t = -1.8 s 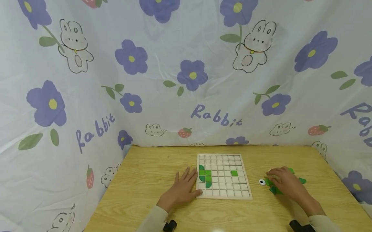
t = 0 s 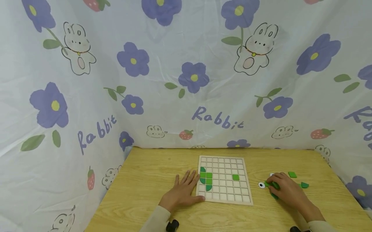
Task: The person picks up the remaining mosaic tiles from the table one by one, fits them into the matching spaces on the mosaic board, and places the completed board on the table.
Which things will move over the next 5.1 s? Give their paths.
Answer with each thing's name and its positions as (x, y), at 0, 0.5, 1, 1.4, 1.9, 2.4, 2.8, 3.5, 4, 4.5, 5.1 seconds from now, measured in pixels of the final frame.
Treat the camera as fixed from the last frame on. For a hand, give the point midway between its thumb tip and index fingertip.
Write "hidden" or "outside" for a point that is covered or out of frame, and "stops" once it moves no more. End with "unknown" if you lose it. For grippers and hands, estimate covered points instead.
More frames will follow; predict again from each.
light green square tile: (268, 184) (268, 184) (267, 184) (265, 181) (257, 176) (247, 173) (238, 171) (227, 171) (221, 172) (218, 172) (216, 176)
right hand: (260, 185) (259, 184) (259, 182) (256, 181) (249, 177) (239, 173) (231, 172) (221, 171) (214, 172) (211, 174) (210, 176)

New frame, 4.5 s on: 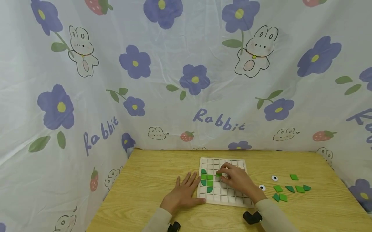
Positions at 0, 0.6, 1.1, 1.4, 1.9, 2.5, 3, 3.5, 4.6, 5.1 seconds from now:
right hand: (212, 175) (211, 178) (210, 178) (210, 178) (210, 178) (211, 178) (218, 179) (236, 178) (264, 181) (267, 185)

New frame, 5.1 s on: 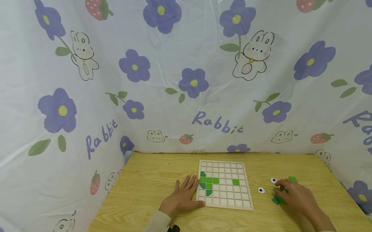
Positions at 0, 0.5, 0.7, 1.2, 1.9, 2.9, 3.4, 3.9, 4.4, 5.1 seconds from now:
light green square tile: (276, 190) (276, 190) (276, 190) (277, 190) (276, 189) (270, 182) (261, 180) (252, 179) (243, 178) (231, 179)
right hand: (267, 188) (268, 190) (269, 189) (268, 188) (267, 186) (259, 181) (251, 179) (242, 179) (234, 178) (223, 180)

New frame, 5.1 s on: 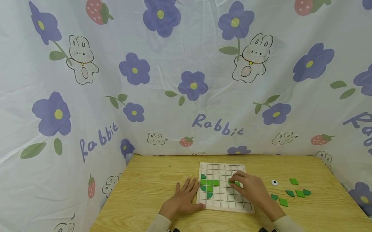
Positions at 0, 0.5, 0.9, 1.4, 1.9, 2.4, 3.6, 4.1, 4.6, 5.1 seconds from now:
light green square tile: (231, 182) (224, 184) (220, 187) (217, 188) stops
right hand: (223, 182) (216, 185) (213, 187) (209, 190) (209, 190) (209, 189) (210, 190) (216, 189) (234, 187) (255, 187)

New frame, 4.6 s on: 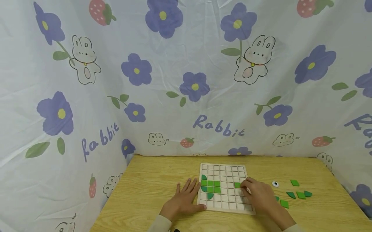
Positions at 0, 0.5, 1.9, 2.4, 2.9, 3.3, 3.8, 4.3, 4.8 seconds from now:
light green square tile: (285, 204) hidden (284, 201) (285, 202) (284, 202) (281, 199) (273, 195) (262, 189) (253, 188)
right hand: (234, 188) (256, 188) (272, 200) (273, 202) (273, 201) (271, 200) (264, 196) (253, 190) (244, 188)

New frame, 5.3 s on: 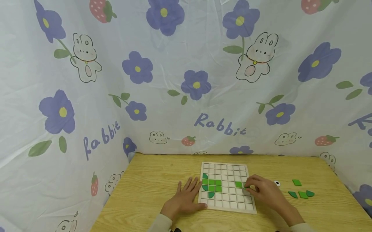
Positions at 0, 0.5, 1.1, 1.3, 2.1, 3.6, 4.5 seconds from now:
light green square tile: (247, 187) (243, 189) (240, 191) stops
right hand: (239, 188) (234, 189) (232, 191) (232, 191) (232, 192) (260, 179) (284, 176)

